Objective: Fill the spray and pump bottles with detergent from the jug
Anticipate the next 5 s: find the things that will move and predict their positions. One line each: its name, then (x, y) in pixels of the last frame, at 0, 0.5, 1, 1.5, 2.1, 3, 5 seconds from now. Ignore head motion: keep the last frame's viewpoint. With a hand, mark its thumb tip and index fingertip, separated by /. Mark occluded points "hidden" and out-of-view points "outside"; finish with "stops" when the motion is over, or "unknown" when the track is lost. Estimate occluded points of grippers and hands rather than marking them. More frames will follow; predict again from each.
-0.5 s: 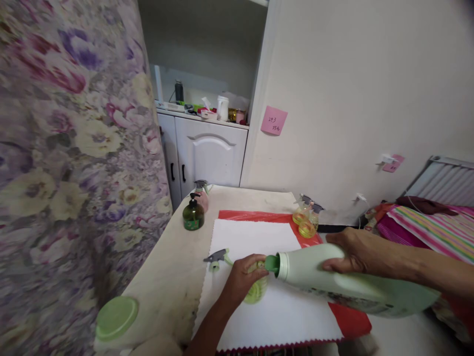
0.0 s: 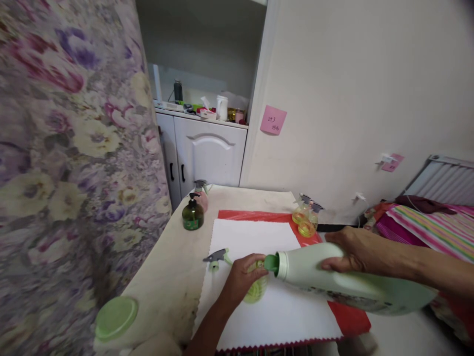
pale green detergent jug: (347, 279) (347, 279) (347, 278) (347, 278) (347, 278) (346, 277) (340, 295)
right hand: (321, 265)/(339, 258) (321, 265)/(339, 258) (321, 265)/(339, 258) (322, 265)/(340, 260) (320, 264)/(339, 258) (321, 265)/(336, 257) (325, 275)/(327, 270)

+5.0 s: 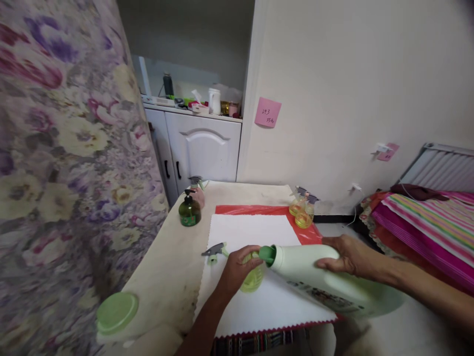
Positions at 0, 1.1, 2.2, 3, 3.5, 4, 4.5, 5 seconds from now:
pale green detergent jug: (332, 281) (266, 218) stops
grey and green spray head: (216, 250) (216, 250) (218, 250) (212, 239) (202, 229) (238, 223) (250, 242) (247, 244)
left hand: (262, 260)/(264, 252) (258, 260)/(261, 254) (213, 247)/(214, 251) (212, 241)/(213, 254) (214, 228)/(208, 215) (249, 232)/(244, 227) (260, 250)/(254, 247) (255, 253)/(251, 246)
right hand: (318, 263)/(320, 259) (293, 205)/(287, 222) (245, 293)/(253, 253) stops

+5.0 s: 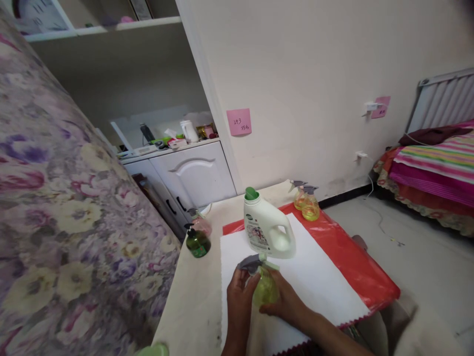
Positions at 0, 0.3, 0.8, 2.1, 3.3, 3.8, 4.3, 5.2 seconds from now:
yellow-green spray bottle: (266, 288) (265, 289) (268, 296) (269, 300) (274, 315) (267, 298) (269, 301) (269, 303)
grey and green spray head: (253, 263) (252, 263) (243, 264) (238, 262) (242, 268) (234, 261) (239, 261) (239, 263)
left hand: (259, 273)/(255, 265) (257, 273)/(255, 269) (255, 273)/(252, 265) (246, 274)/(252, 268) (248, 278)/(255, 272) (242, 272)/(246, 270) (247, 273)/(250, 269) (246, 275)/(249, 267)
right hand: (263, 312)/(261, 270) (264, 310)/(260, 271) (272, 321)/(264, 273) (274, 326)/(264, 277) (272, 282)/(262, 299) (278, 285)/(263, 285) (281, 280)/(261, 287) (281, 284)/(260, 294)

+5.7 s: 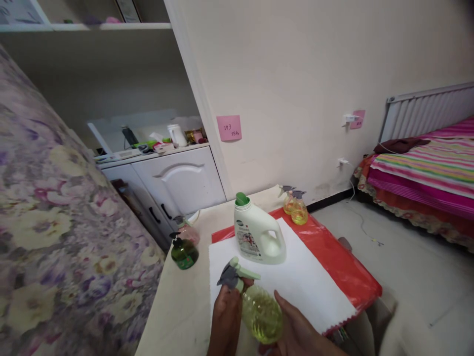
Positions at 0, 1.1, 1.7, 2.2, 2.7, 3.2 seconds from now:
yellow-green spray bottle: (262, 314) (264, 310) (260, 303) (270, 301) (271, 302) (268, 304)
grey and green spray head: (231, 274) (236, 270) (243, 272) (251, 271) (255, 270) (257, 276)
left hand: (239, 286)/(243, 280) (247, 286)/(250, 273) (256, 284)/(249, 274) (264, 282)/(254, 272) (263, 285)/(260, 274) (268, 295)/(261, 280)
right hand: (274, 293)/(252, 307) (272, 290)/(257, 309) (269, 322)/(265, 286) (260, 322)/(259, 276) (272, 323)/(264, 272) (262, 318)/(263, 279)

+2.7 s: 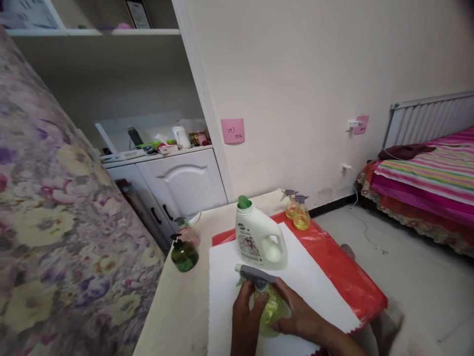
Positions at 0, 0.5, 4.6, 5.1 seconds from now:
yellow-green spray bottle: (272, 310) (268, 311) (316, 231) (316, 231)
grey and green spray head: (256, 276) (258, 281) (316, 211) (316, 211)
black pump head: (176, 240) (176, 240) (176, 240) (164, 247)
left hand: (264, 292)/(260, 280) (268, 302)/(262, 286) (188, 258)/(166, 258) (186, 257)/(168, 257)
right hand: (273, 332)/(265, 278) (262, 327)/(263, 285) unknown

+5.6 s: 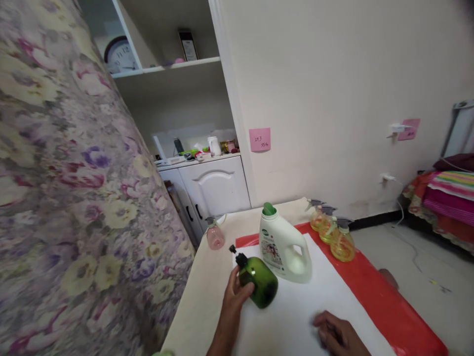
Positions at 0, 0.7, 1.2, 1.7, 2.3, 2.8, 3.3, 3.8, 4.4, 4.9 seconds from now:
dark green pump bottle: (258, 282) (311, 330) outside outside outside outside outside outside outside outside
black pump head: (238, 255) (282, 281) (298, 346) outside outside outside outside outside outside outside
left hand: (250, 282)/(242, 264) (283, 329)/(282, 288) outside/(308, 341) outside outside outside outside outside outside outside
right hand: (316, 332)/(315, 331) (333, 329)/(311, 318) outside unknown

